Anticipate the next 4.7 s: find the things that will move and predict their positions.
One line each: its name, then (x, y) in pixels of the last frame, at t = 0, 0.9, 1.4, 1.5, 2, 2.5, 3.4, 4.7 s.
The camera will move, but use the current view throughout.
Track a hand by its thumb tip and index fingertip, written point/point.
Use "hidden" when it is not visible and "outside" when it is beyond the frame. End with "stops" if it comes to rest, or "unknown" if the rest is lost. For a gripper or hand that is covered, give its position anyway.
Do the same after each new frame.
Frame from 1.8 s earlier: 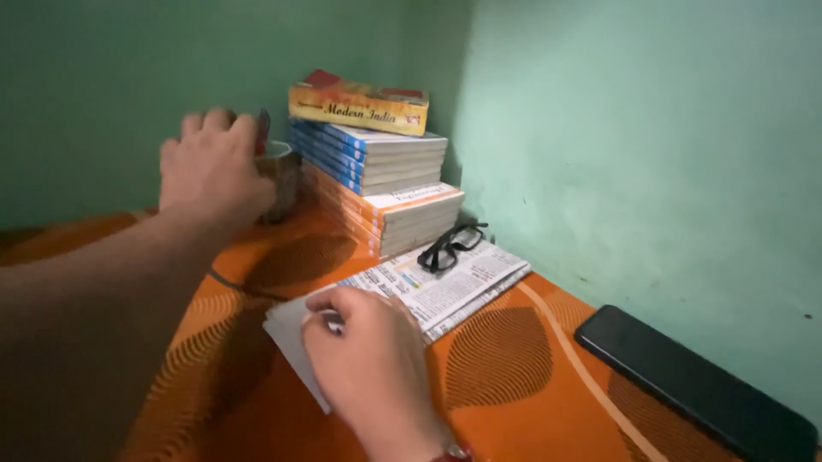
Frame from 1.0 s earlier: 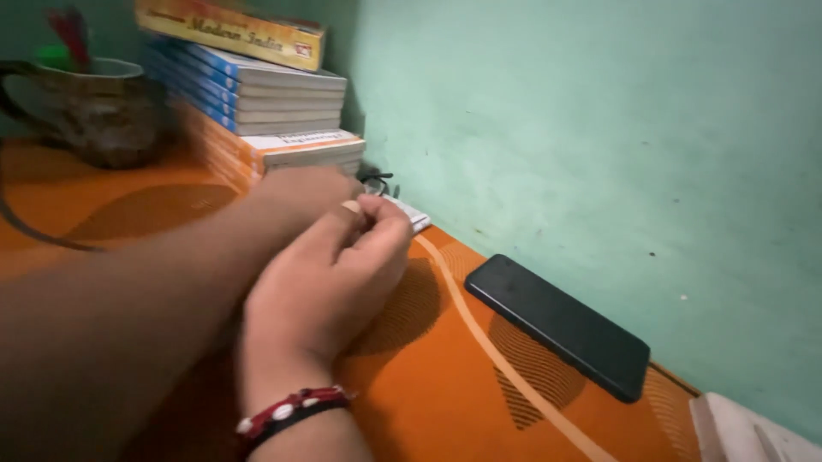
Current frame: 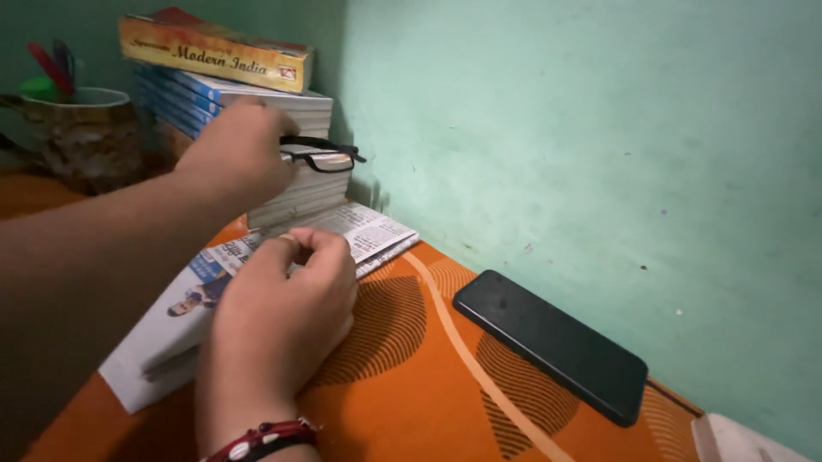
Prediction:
black-framed eyeglasses: (308, 154) (293, 142) (301, 143) (305, 144) (313, 167) stops
folded newspaper: (244, 263) (244, 263) (244, 263) (244, 263) (244, 263) (271, 259) (285, 265) hidden
brown ceramic mug: (84, 139) (84, 139) (84, 139) (84, 139) (84, 139) (84, 139) (148, 149) hidden
red pen: (51, 69) (51, 69) (51, 69) (51, 69) (51, 69) (51, 69) (97, 82) hidden
left hand: (288, 167)/(293, 124) (290, 156)/(270, 142) (296, 148)/(262, 127) (297, 147)/(259, 129) (299, 165)/(247, 120) (143, 157)/(114, 93) (140, 155)/(137, 144) outside
right hand: (287, 242)/(293, 245) (293, 235)/(294, 245) (290, 239)/(289, 249) (290, 237)/(292, 247) (253, 249)/(256, 251) (130, 310)/(159, 281) (111, 340)/(134, 305) unknown

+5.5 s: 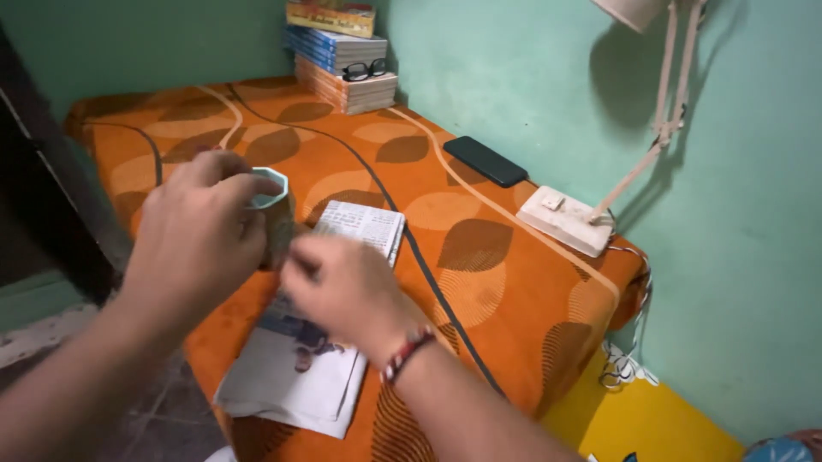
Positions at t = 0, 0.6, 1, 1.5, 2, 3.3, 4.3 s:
brown ceramic mug: (267, 218) (271, 265) stops
green and black highlighter: (296, 38) (296, 38) (233, 218) (250, 213) (266, 174) (355, 277) (356, 277)
green highlighter cap: (296, 38) (296, 38) (228, 216) (237, 193) (255, 148) (345, 264) (345, 265)
red pen: (249, 138) (234, 210) (234, 210) (234, 210) (234, 210) (205, 235) (232, 223)
left hand: (255, 220)/(269, 192) (250, 229)/(165, 182) (246, 226)/(231, 211) (230, 193)/(217, 167) (241, 149)/(215, 115) (228, 229)/(163, 184) (278, 226)/(277, 220)
right hand: (280, 264)/(289, 268) (305, 303)/(305, 299) (307, 315)/(304, 309) (310, 319)/(310, 315) (312, 312)/(307, 298) (355, 295)/(359, 278) (354, 302)/(354, 285)

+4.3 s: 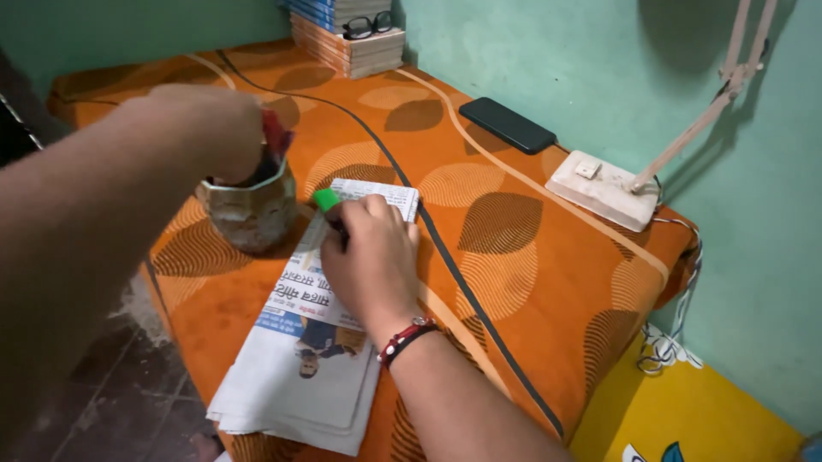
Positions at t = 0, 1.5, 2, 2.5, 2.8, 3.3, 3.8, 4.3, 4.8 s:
brown ceramic mug: (250, 205) (250, 205) (250, 205) (252, 166) (250, 147) stops
pink and black highlighter: hidden (324, 214) (311, 226) (310, 219) (321, 204) (301, 208) (277, 213) (294, 212) (281, 214)
red pen: (272, 132) (272, 132) (272, 132) (191, 129) (194, 107) (201, 112) stops
left hand: (248, 155)/(249, 150) (292, 224)/(291, 212) (243, 234)/(146, 232) (288, 198)/(238, 160) (284, 180)/(233, 124) (296, 202)/(254, 192) (278, 224)/(250, 193) (288, 220)/(278, 194) (262, 218)/(272, 198)
right hand: (334, 237)/(334, 220) (359, 207)/(365, 184) (330, 210)/(339, 208) (318, 217)/(337, 218) (313, 217)/(338, 222) (316, 221)/(318, 201) (342, 197)/(329, 220) (329, 210)/(336, 237) (317, 218)/(333, 235)

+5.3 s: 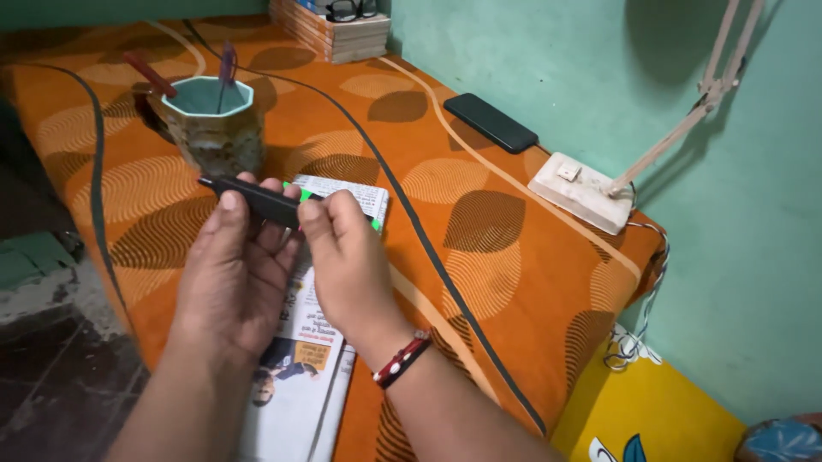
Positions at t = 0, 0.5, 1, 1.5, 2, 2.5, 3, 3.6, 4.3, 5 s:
pink and black highlighter: (259, 201) (244, 217) (247, 206) (261, 229) (263, 236) (267, 232) (260, 232) (261, 229) (249, 230) (255, 236)
left hand: (226, 197)/(247, 183) (216, 195)/(238, 180) (238, 193)/(249, 179) (250, 204)/(256, 192) (256, 206)/(260, 194) (263, 202)/(261, 187) (248, 199)/(256, 194) (266, 204)/(266, 190) (223, 193)/(252, 189) (236, 199)/(264, 194)
right hand: (307, 200)/(313, 227) (299, 228)/(298, 206) (292, 230)/(301, 215) (299, 248)/(314, 239) (301, 242)/(322, 249) (301, 245)/(329, 237) (299, 238)/(314, 231) (313, 220)/(326, 225) (302, 217)/(286, 248) (280, 263)/(305, 269)

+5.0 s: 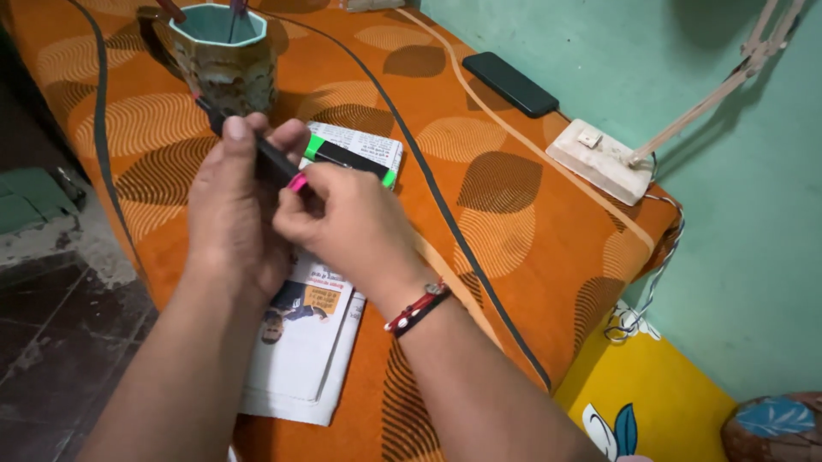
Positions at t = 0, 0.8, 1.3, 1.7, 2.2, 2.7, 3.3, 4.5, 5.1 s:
green and black highlighter: (349, 160) (349, 160) (324, 149) (294, 145) (325, 154) (292, 153) (270, 162) (270, 186) (285, 111)
pink and black highlighter: (259, 148) (261, 145) (280, 143) stops
green highlighter cap: (313, 146) (313, 146) (293, 134) (246, 112) (275, 157) (243, 156) (225, 145) (207, 170) (266, 142)
left hand: (234, 120)/(264, 123) (233, 119)/(260, 125) (311, 150)/(204, 99) (258, 128)/(279, 141) (269, 147)/(282, 172) (238, 136)/(258, 173) (234, 134)/(255, 120) (146, 168)/(211, 161) (286, 102)/(278, 96)
right hand: (282, 196)/(308, 206) (278, 199)/(304, 204) (331, 171)/(353, 142) (301, 179)/(311, 135) (379, 118)/(359, 129) (354, 110)/(349, 136) (280, 189)/(257, 173) (226, 184)/(263, 181) (317, 151)/(295, 85)

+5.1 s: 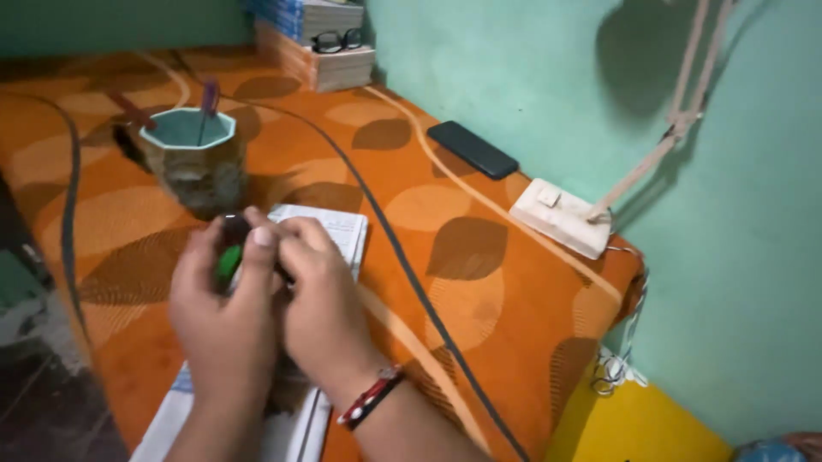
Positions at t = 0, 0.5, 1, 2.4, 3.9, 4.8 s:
green and black highlighter: (247, 234) (217, 239) (216, 232) (231, 240) (187, 253) (186, 268)
left hand: (249, 220)/(244, 210) (195, 251)/(178, 230) (227, 245)/(173, 233) (242, 246)/(218, 241) (180, 245)/(216, 269) (187, 246)/(208, 268)
right hand: (281, 259)/(258, 204) (258, 264)/(261, 240) (269, 255)/(267, 221) (270, 276)/(271, 239) (242, 281)/(250, 277) (238, 318)/(245, 314)

